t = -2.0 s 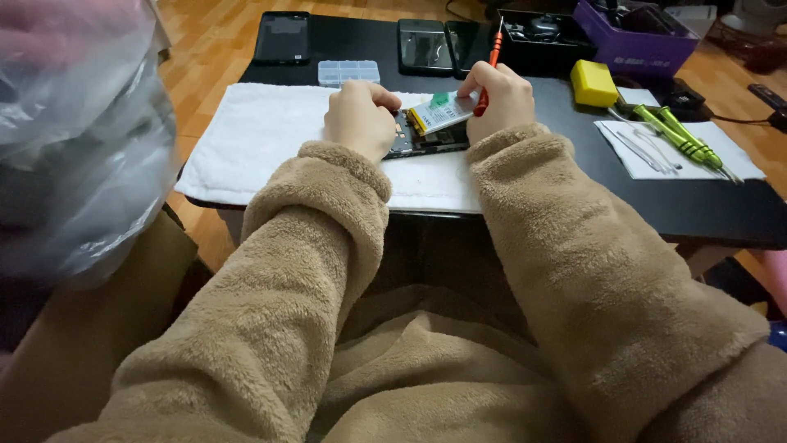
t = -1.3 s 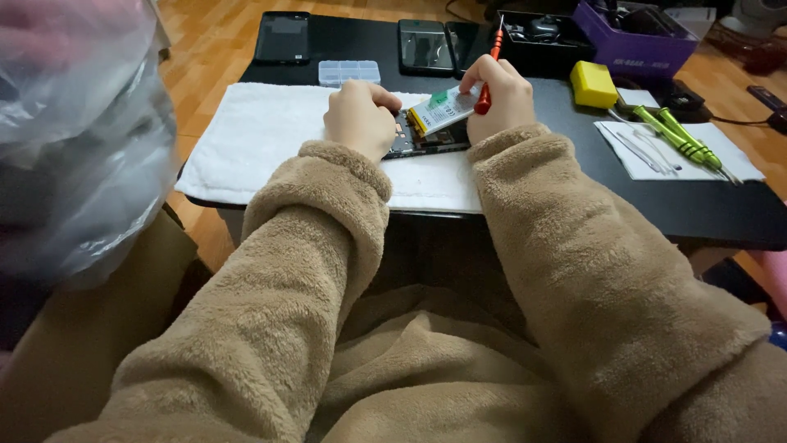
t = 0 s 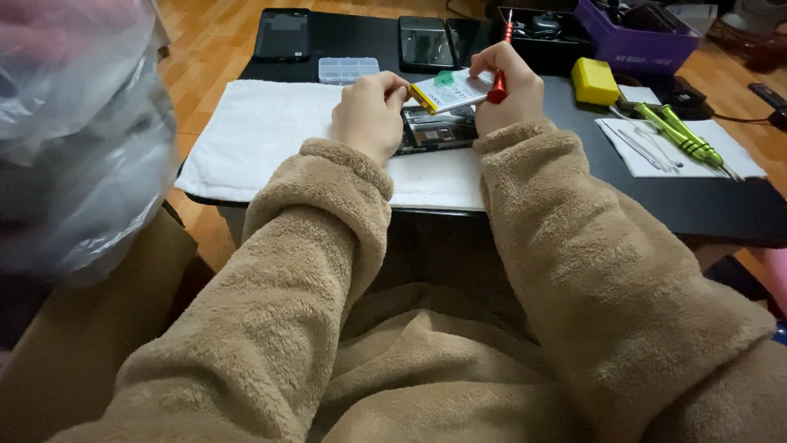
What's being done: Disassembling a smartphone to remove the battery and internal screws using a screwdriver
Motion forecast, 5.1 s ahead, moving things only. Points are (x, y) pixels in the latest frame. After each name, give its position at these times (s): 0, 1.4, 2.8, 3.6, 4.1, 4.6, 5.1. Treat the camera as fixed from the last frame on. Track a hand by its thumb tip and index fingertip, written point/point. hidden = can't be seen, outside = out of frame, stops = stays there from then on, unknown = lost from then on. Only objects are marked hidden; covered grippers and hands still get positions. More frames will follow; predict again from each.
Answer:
white and yellow phone battery: (451, 90) (448, 83) (458, 79) (450, 87) (364, 19) (292, 31) (299, 49)
red screwdriver: (503, 62) (497, 69) (508, 80) (491, 55) (493, 45) (496, 47) (493, 65)
left hand: (401, 88)/(413, 95) (402, 73)/(416, 79) (430, 69)/(434, 82) (414, 71)/(417, 79) (319, 27)/(319, 27) (258, 50)/(274, 52) (281, 74)/(262, 89)
right hand: (489, 105)/(471, 73) (472, 100)/(466, 78) (474, 92)/(470, 82) (469, 86)/(465, 61) (460, 88)/(467, 47) (468, 92)/(464, 58) (501, 97)/(471, 69)

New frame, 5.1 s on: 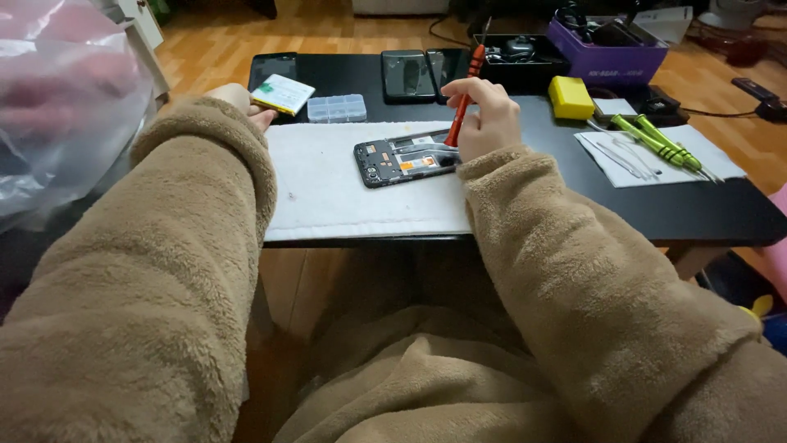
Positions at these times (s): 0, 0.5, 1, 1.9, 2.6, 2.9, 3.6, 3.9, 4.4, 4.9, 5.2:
red screwdriver: (467, 90) (469, 92) (467, 96) (463, 99) (463, 96) (482, 96) (546, 92) (544, 93) (536, 91) (522, 77) (506, 88)
opened black smartphone: (408, 158) (408, 158) (408, 158) (408, 158) (408, 158) (408, 158) (421, 140) (421, 142) (421, 143) (421, 151) (425, 152)
left hand: (270, 114)/(254, 128) (270, 114)/(257, 121) (270, 111)/(262, 116) (263, 118)/(238, 107) (293, 104)/(277, 85) (394, 184)/(379, 122) (393, 180)/(387, 96) (392, 180)/(383, 103) (393, 183)/(383, 111) (391, 150)/(378, 122) (379, 129)/(393, 136)
right hand: (478, 119)/(447, 96) (484, 118)/(451, 98) (484, 122)/(451, 104) (483, 121)/(452, 110) (462, 112)/(456, 93) (480, 101)/(478, 85) (517, 93)/(522, 81) (516, 97)/(520, 81) (512, 97)/(515, 79) (515, 69)/(507, 72) (511, 57)/(505, 84)

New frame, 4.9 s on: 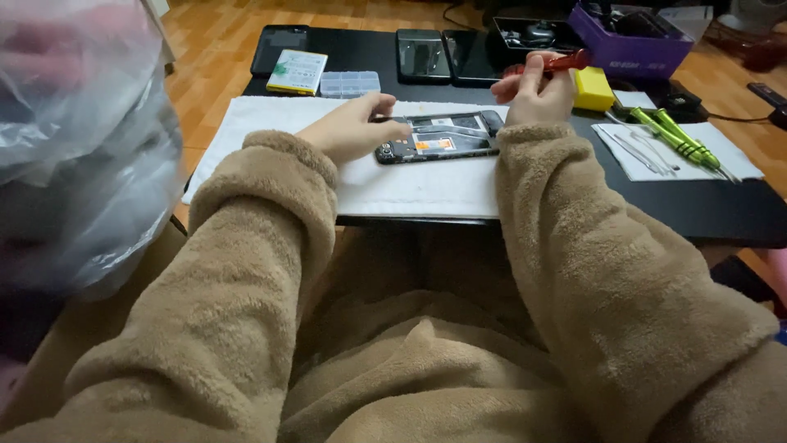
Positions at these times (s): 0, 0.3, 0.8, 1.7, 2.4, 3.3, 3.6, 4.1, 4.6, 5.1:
red screwdriver: (546, 66) (530, 77) (525, 79) (521, 80) (521, 77) (457, 60) (439, 52) (453, 61) (441, 54) (419, 47)
left hand: (407, 134)/(395, 105) (395, 112)/(408, 120) (395, 114)/(402, 117) (394, 114)/(406, 122) (377, 113)/(401, 114) (362, 113)/(394, 119) (379, 117)/(403, 105) (381, 107)/(398, 113) (397, 120)/(407, 123) (400, 120)/(408, 125)
right hand: (540, 57)/(531, 60) (538, 44)/(528, 72) (536, 44)/(521, 74) (528, 47)/(513, 78) (528, 48)/(516, 78) (426, 60)/(428, 78) (415, 57)/(419, 73) (430, 61)/(433, 78) (415, 71)/(422, 78) (402, 79)/(409, 85)

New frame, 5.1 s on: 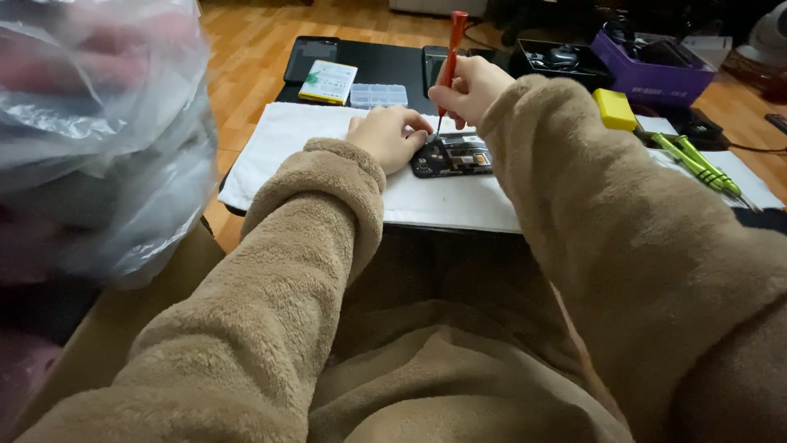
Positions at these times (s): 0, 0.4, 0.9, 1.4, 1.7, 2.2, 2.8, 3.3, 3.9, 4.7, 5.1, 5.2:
red screwdriver: (450, 64) (463, 70) (462, 74) (469, 73) (469, 74) (469, 80) (478, 83) (481, 86) (480, 86) (493, 99) (519, 106) (525, 111)
clear plastic compartment box: (379, 96) (379, 96) (379, 96) (379, 96) (379, 96) (379, 96) (387, 98) (399, 95) (413, 104) (440, 96) stops
left hand: (426, 132)/(433, 137) (427, 132)/(432, 137) (425, 133)/(433, 138) (423, 131)/(437, 131) (423, 131)/(439, 134) (424, 132)/(441, 136) (368, 130)/(374, 113) (374, 109)/(380, 106) (372, 102)/(396, 103) (417, 102)/(422, 99) (443, 136)/(443, 134) (444, 135)/(443, 136)
right hand: (431, 93)/(437, 99) (430, 82)/(440, 113) (437, 117)/(447, 113) (435, 80)/(438, 116) (434, 112)/(455, 116) (440, 113)/(445, 116) (445, 105)/(459, 119) (443, 124)/(463, 120) (456, 130)/(448, 119) (452, 109)/(473, 125) (485, 90)/(486, 112) (495, 88)/(494, 111)

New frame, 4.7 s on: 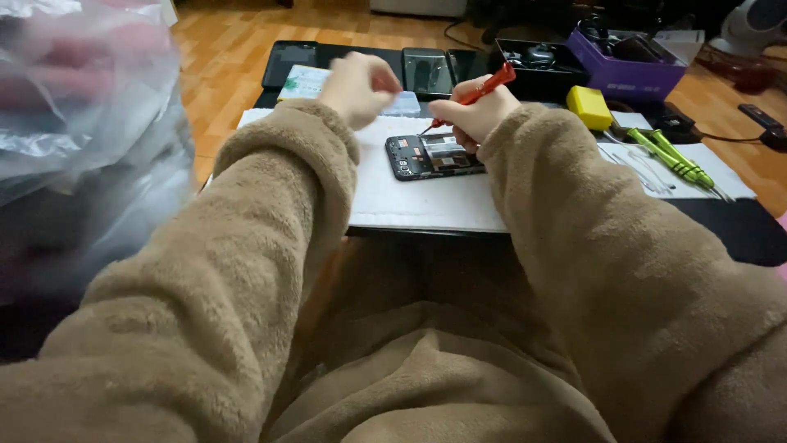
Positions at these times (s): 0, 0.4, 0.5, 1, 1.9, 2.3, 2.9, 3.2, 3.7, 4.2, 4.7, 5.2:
red screwdriver: (470, 97) (496, 104) (502, 109) (504, 115) (504, 114) (505, 115) (514, 110) (513, 110) (510, 111) stops
left hand: (395, 103)/(400, 99) (423, 135)/(423, 134) (424, 135)/(423, 136) (416, 140)/(412, 136) (417, 133)/(419, 128) (407, 128)/(414, 127) (436, 155)/(417, 139) (435, 157)/(417, 136) (406, 132)/(413, 139) (392, 112)/(391, 114) (372, 101)/(378, 104) (361, 102)/(379, 114)
right hand: (430, 109)/(451, 124) (462, 89)/(463, 111) (471, 87)/(472, 110) (477, 96)/(474, 109) (476, 98)/(473, 108) (480, 95)/(474, 108) (499, 71)/(476, 104) (496, 73)/(475, 106) (492, 76)/(473, 112) (496, 74)/(475, 109) (493, 78)/(473, 111) (477, 85)/(469, 108)

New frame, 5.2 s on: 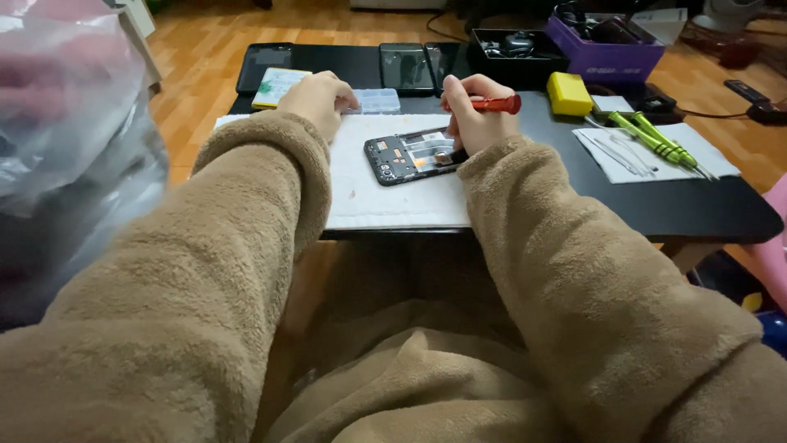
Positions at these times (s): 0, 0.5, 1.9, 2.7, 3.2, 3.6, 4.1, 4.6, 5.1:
red screwdriver: (478, 105) (427, 73) (426, 83) (432, 81) (391, 77) (394, 83) (383, 78) (379, 77) (366, 78)
opened black smartphone: (417, 156) (413, 157) (409, 158) (400, 160) stops
clear plastic compartment box: (373, 101) (337, 106) stops
left hand: (335, 103)/(354, 114) (375, 128)/(385, 134) (361, 103)/(394, 130) (352, 126)/(364, 124) (363, 131)/(370, 126) (366, 132)/(373, 126) (373, 133)/(375, 131) (369, 135)/(376, 124) (370, 140)/(376, 140)
right hand: (446, 79)/(441, 102) (401, 86)/(409, 110) (396, 97)/(405, 114) (400, 91)/(403, 100) (368, 95)/(377, 104) (371, 101)/(381, 112) (358, 101)/(373, 113) (354, 110)/(374, 118) (360, 126)/(362, 119)

